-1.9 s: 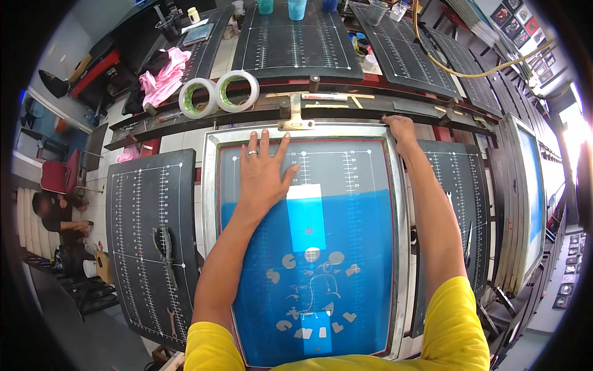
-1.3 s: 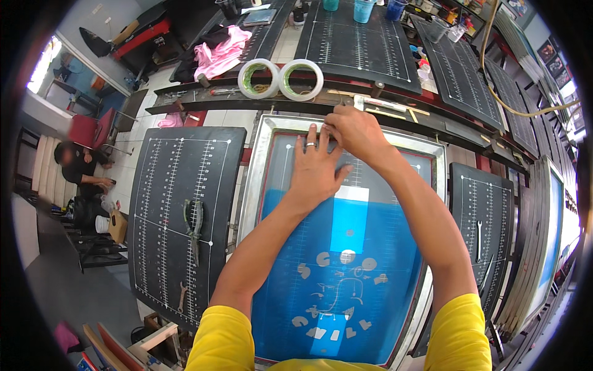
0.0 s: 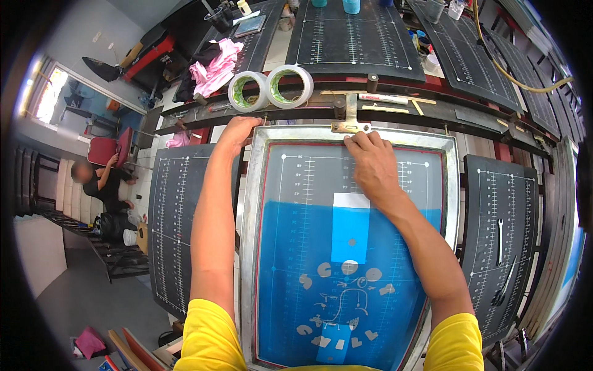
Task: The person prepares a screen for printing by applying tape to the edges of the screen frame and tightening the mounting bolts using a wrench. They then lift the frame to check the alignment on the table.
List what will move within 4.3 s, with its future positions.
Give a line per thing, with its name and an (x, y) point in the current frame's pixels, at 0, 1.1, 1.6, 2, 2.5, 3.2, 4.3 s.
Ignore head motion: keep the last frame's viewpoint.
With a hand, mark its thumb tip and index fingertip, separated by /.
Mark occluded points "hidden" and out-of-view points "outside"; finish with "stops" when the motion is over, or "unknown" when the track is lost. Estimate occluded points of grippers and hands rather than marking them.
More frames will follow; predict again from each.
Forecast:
silver combination wrench: (500, 241) (500, 241) (500, 241) (500, 241) (502, 240) (291, 116) hidden
left hand: (260, 120)/(266, 123) (261, 121)/(258, 123) (330, 161)/(332, 137) (337, 160)/(339, 140) (344, 159)/(341, 138) (350, 160)/(343, 137) (349, 156)/(346, 134)
right hand: (358, 156)/(350, 139) (355, 157)/(348, 141) (345, 159)/(343, 149) (373, 167)/(368, 148) (503, 251)/(509, 252) (338, 100)/(342, 94) (238, 104)/(240, 103)

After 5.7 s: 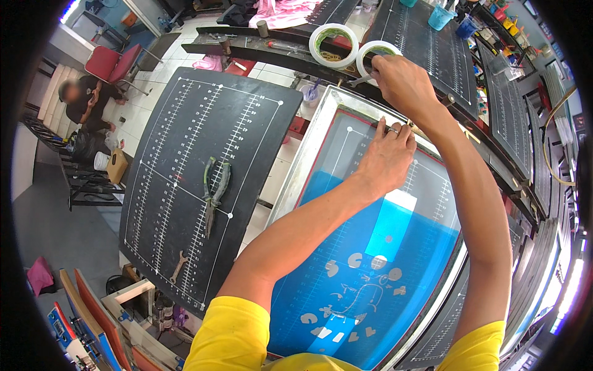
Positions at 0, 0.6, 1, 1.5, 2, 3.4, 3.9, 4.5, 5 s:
silver combination wrench: (366, 78) (347, 73) (355, 74) (359, 78) (365, 83) (485, 114) (458, 134) (441, 128) (468, 145)
left hand: (408, 158)/(408, 135) (408, 158)/(409, 137) (408, 159)/(410, 136) (406, 157)/(408, 133) (406, 158)/(408, 136) (399, 156)/(406, 136) (396, 151)/(406, 135) (398, 152)/(405, 135) (400, 155)/(407, 136)
right hand: (376, 74)/(381, 69) (361, 63)/(358, 60) (366, 70)/(368, 66) (371, 76)/(377, 73) (377, 87)/(383, 86) (478, 122)/(465, 127) (435, 135)/(436, 133) (423, 134)/(424, 132) (452, 149)/(449, 146)

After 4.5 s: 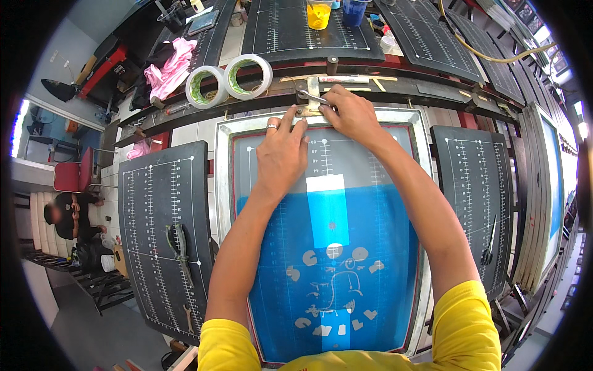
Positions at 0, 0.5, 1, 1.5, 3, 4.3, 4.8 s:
silver combination wrench: (318, 99) (356, 95) (347, 114) (342, 121) (353, 92) (357, 97) (357, 103)
right hand: (324, 109)/(327, 105) (360, 105)/(359, 103) (357, 120)/(355, 116) (346, 131)/(345, 122) (361, 94)/(353, 94) (366, 113)/(352, 120) (365, 118)/(348, 120)

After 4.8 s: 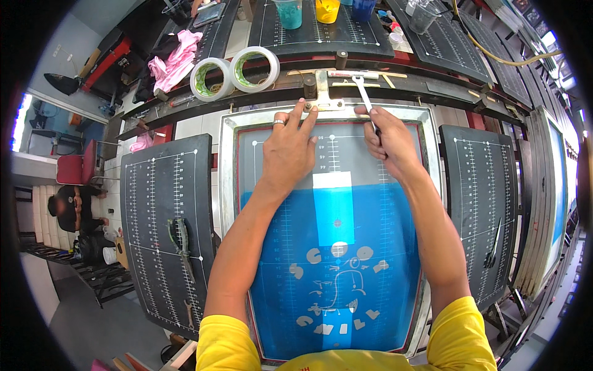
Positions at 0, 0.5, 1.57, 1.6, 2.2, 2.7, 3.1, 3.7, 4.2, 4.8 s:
silver combination wrench: (366, 100) (349, 95) (359, 121) (357, 123) (360, 121) (363, 118) (360, 120) (350, 123) (356, 106) (351, 117)
right hand: (373, 115)/(356, 117) (349, 98)/(335, 96) (372, 126)/(362, 137) (370, 128)/(360, 139) (371, 131)/(358, 142) (377, 122)/(368, 132) (373, 123)/(363, 134) (359, 132)/(347, 140) (366, 116)/(350, 119) (355, 113)/(342, 125)

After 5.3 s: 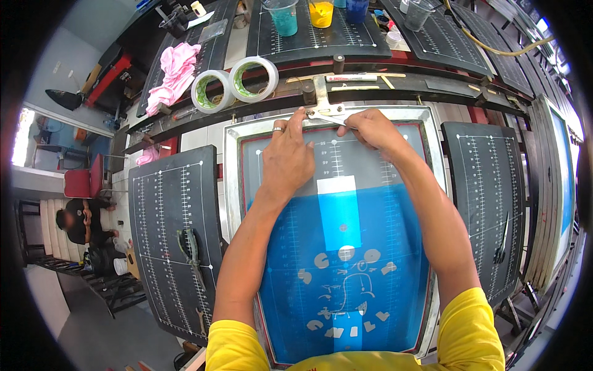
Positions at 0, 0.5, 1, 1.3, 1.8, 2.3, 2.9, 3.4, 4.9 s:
silver combination wrench: (334, 120) (336, 116) (322, 130) (332, 119) (334, 106) (323, 125) (335, 124) (332, 116) (300, 106)
right hand: (346, 123)/(342, 133) (346, 112)/(342, 125) (329, 137)/(324, 147) (345, 120)/(340, 130) (343, 102)/(344, 109) (330, 127)/(334, 143) (342, 126)/(342, 142) (340, 116)/(343, 130) (314, 118)/(314, 112)

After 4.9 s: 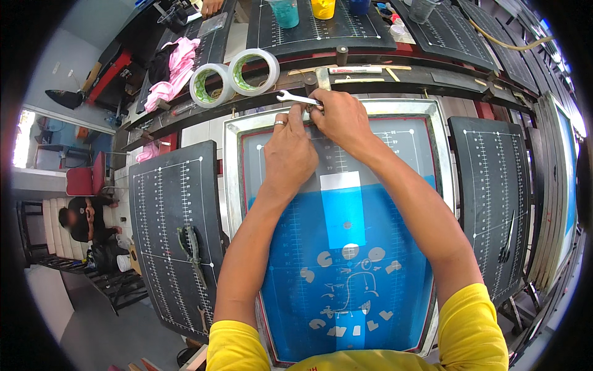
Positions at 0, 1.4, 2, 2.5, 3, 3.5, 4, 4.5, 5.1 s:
silver combination wrench: (302, 99) (340, 105) (333, 109) (326, 119) (336, 121) (335, 107) (333, 129) (334, 118) (331, 105)
right hand: (317, 111)/(317, 105) (355, 108)/(362, 107) (343, 110)/(348, 106) (335, 123)/(337, 120) (346, 125)/(343, 123) (343, 101)/(342, 103) (329, 123)/(331, 125) (345, 119)/(344, 121) (340, 99)/(339, 103)

